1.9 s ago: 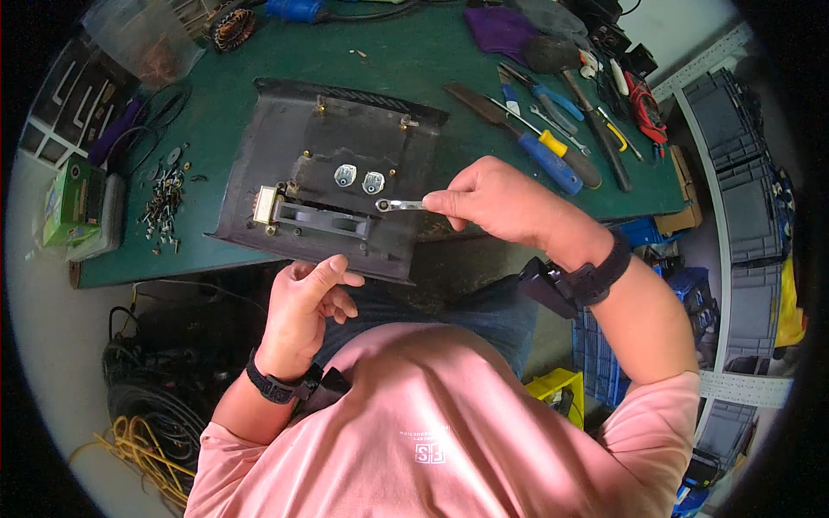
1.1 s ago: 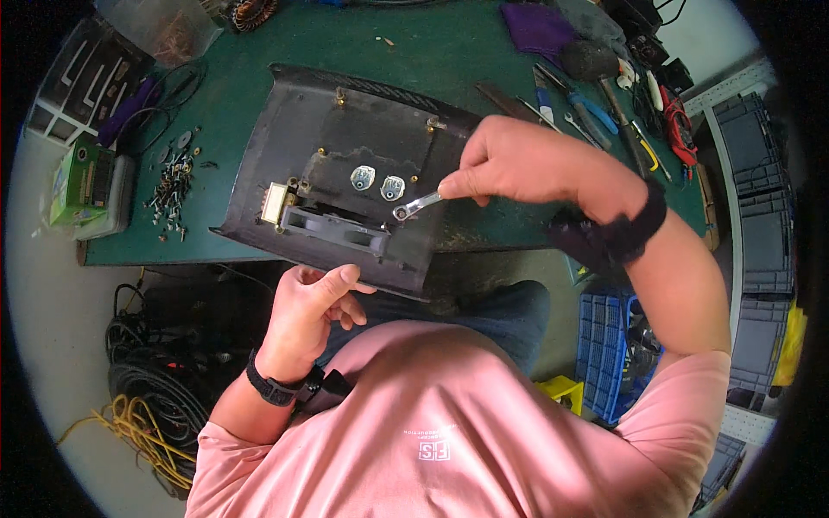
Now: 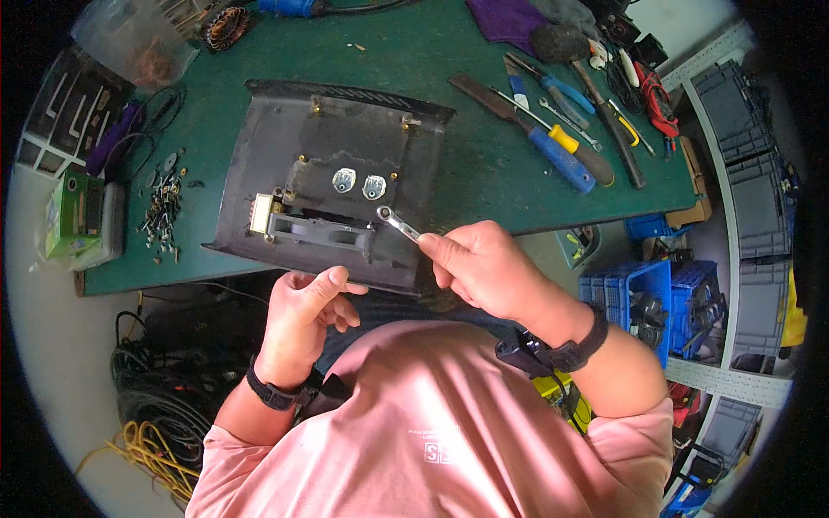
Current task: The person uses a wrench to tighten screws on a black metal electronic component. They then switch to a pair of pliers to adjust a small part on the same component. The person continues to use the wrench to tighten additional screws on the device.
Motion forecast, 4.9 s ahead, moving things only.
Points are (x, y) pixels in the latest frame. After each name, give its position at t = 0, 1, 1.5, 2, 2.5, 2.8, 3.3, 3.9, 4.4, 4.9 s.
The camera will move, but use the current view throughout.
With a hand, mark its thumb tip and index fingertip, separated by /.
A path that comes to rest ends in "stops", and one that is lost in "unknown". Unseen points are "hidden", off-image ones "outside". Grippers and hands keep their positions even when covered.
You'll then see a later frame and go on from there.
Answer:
silver ring wrench: (430, 246) (453, 138) (454, 105) (461, 94) (466, 138) (463, 145) (469, 148) (500, 124) (497, 131) (497, 131)
left hand: (337, 266)/(356, 290) (344, 269)/(357, 291) (343, 270)/(356, 291) (343, 273)/(358, 290) (342, 271)/(358, 292) (341, 271)/(356, 296) (334, 269)/(355, 293) (319, 266)/(339, 276) (330, 309)/(346, 302) (296, 311)/(309, 312)
right hand: (421, 239)/(445, 287) (443, 138)/(457, 167) (446, 110)/(483, 121) (452, 96)/(483, 116) (455, 138)/(481, 160) (452, 144)/(473, 166) (465, 143)/(487, 165) (512, 140)/(519, 131) (521, 412)/(530, 398) (338, 325)/(341, 307)

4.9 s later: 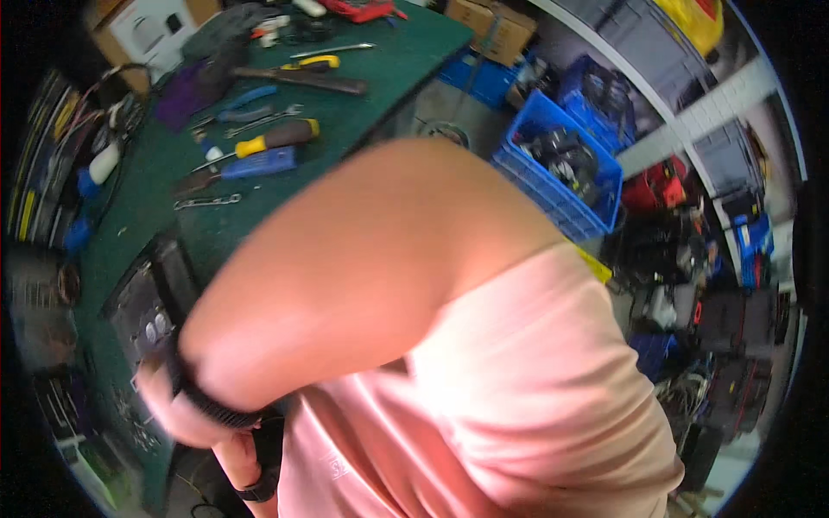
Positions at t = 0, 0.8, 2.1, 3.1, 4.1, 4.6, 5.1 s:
blue-handled needle-nose pliers: (227, 113) (227, 113) (248, 98) (189, 261) (195, 274) (177, 288) (168, 290)
left hand: (224, 408)/(235, 403) (239, 386)/(240, 372) (189, 413)/(175, 407) (196, 383)/(167, 393) stops
right hand: (193, 406)/(188, 395) (198, 400)/(198, 394) (275, 96)/(273, 74) (239, 260)/(243, 252) (243, 274)/(249, 256) (215, 289)/(232, 278) (201, 285)/(222, 288)

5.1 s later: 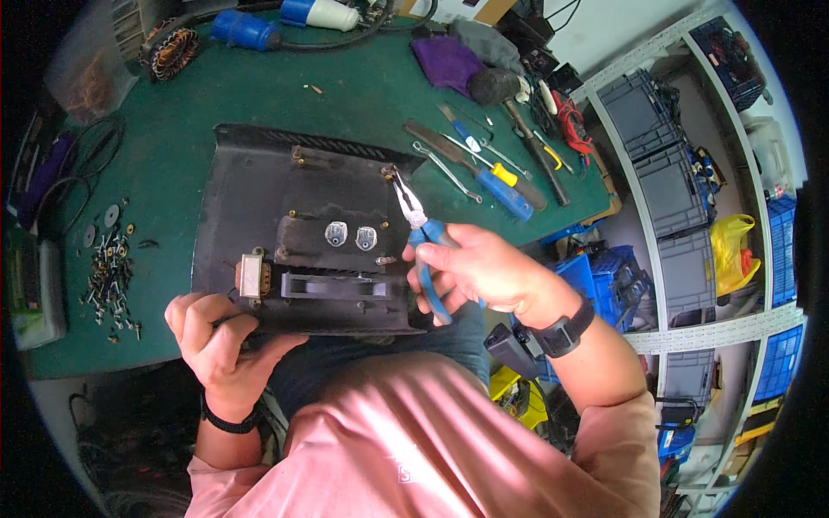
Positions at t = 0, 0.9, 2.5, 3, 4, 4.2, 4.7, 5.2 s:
blue-handled needle-nose pliers: (425, 232) (420, 235) (452, 296) (446, 286) (440, 288) (438, 286) (440, 300) (478, 273)
left hand: (297, 336)/(253, 327) (296, 342)/(247, 333) (281, 325)/(239, 326) (308, 335)/(262, 338) (304, 338)/(265, 342) (305, 339)/(266, 343) (305, 339)/(263, 342) (298, 340)/(249, 334)
right hand: (418, 246)/(411, 259) (441, 235)/(400, 261) (461, 322)/(460, 317) (456, 308)/(459, 307) (431, 314)/(449, 319) (434, 308)/(445, 301) (429, 314)/(442, 341) (488, 297)/(486, 286)

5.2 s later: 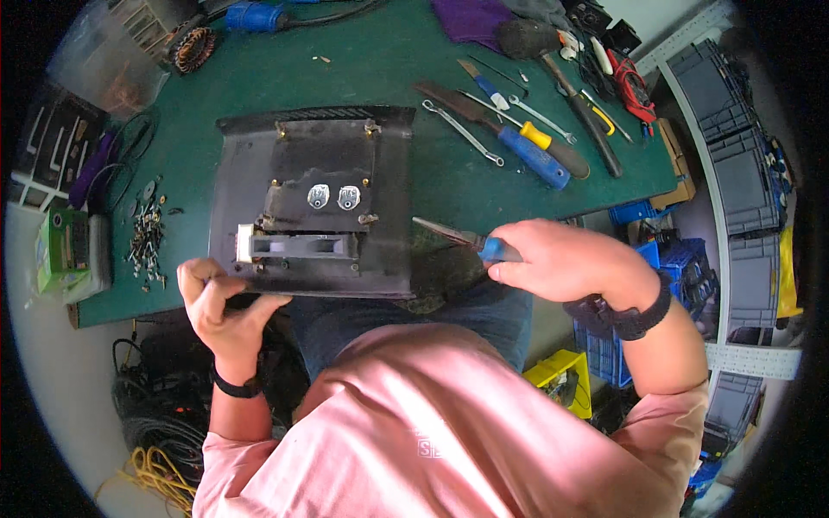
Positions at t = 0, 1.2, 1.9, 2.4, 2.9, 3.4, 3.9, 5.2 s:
black metal chassis with fan: (312, 202) (286, 192) (297, 221) (298, 219) (298, 219) (297, 217) (292, 223) (292, 227)
blue-handled needle-nose pliers: (490, 247) (452, 195) (417, 252) (409, 261) (410, 260) (413, 268) (413, 268) (484, 247)
left hand: (290, 299)/(240, 290) (340, 274)/(349, 266) (327, 329)/(335, 321) (328, 328)/(338, 321) (328, 329)/(338, 324) (332, 332)/(337, 319) (323, 330)/(330, 328) (330, 315)/(341, 310)
right hand: (495, 276)/(501, 262) (468, 214)/(469, 190) (437, 264)/(452, 245) (425, 278)/(438, 258) (426, 283)/(437, 260) (424, 299)/(457, 288) (423, 278)/(441, 263) (483, 262)/(501, 248)

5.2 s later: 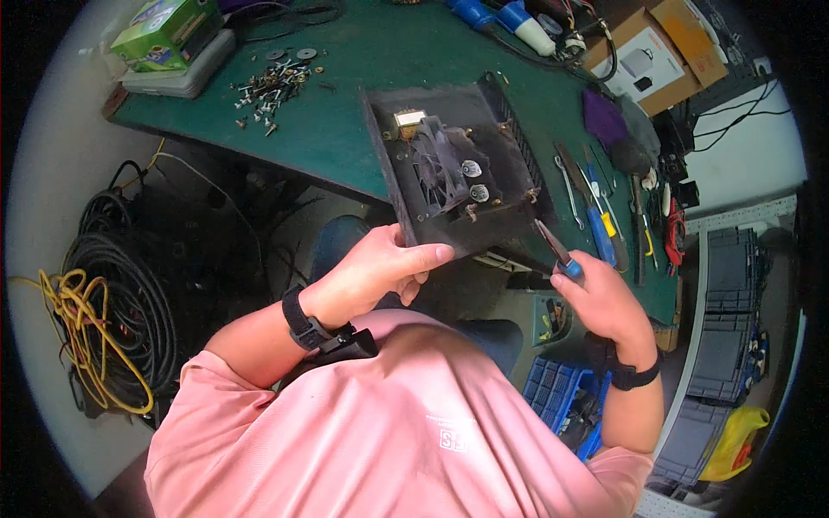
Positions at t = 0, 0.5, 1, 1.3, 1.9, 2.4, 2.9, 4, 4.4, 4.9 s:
silver ring wrench: (569, 192) (569, 192) (569, 192) (569, 192) (569, 192) (569, 192) (582, 190) (460, 271) (440, 269) (422, 261)
blue-handled needle-nose pliers: (569, 267) (563, 279) (564, 293) (612, 288) (621, 207) stops
left hand: (447, 249)/(436, 257) (444, 278)/(431, 263) (393, 227)/(406, 250) (413, 264)/(411, 269) (409, 239)/(416, 253) (407, 231)/(417, 246) (418, 215)/(426, 232) (419, 242)/(435, 234) (427, 230)/(435, 230) (410, 230)/(412, 239)
right hand: (557, 279)/(568, 278) (550, 289)/(559, 285) (545, 295)/(543, 301) (595, 292)/(597, 296) (612, 217)/(627, 216) (572, 201)/(576, 198) (576, 189)/(577, 189) (455, 267)/(427, 287) (442, 264)/(405, 281) (427, 251)/(400, 260)

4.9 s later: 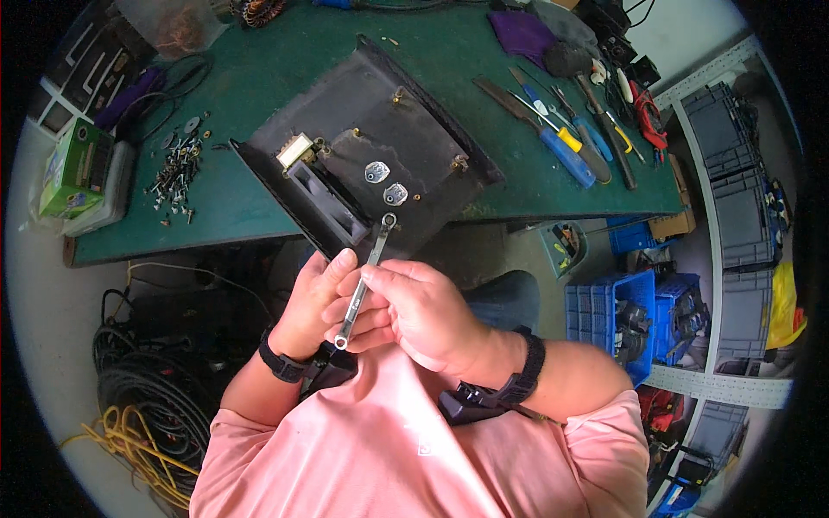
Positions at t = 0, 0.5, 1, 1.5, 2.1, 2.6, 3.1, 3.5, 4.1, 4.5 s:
silver ring wrench: (365, 281) (400, 283) (431, 261) (443, 237) (439, 248) (424, 266) (492, 225) (448, 251) stops
left hand: (350, 249)/(364, 250) (359, 249)/(374, 241) (361, 255)/(378, 249) (364, 257)/(378, 248) (365, 258)/(382, 250) (366, 249)/(384, 251) (361, 239)/(380, 241) (362, 244)/(377, 244) stops
right hand: (370, 266)/(349, 286) (399, 264)/(385, 296) (423, 254)/(424, 288) (434, 240)/(448, 267) (431, 244)/(443, 285) (421, 261)/(415, 292) (477, 242)/(467, 224) (466, 279)/(434, 254) (466, 272)/(434, 254) (468, 263)/(441, 250)

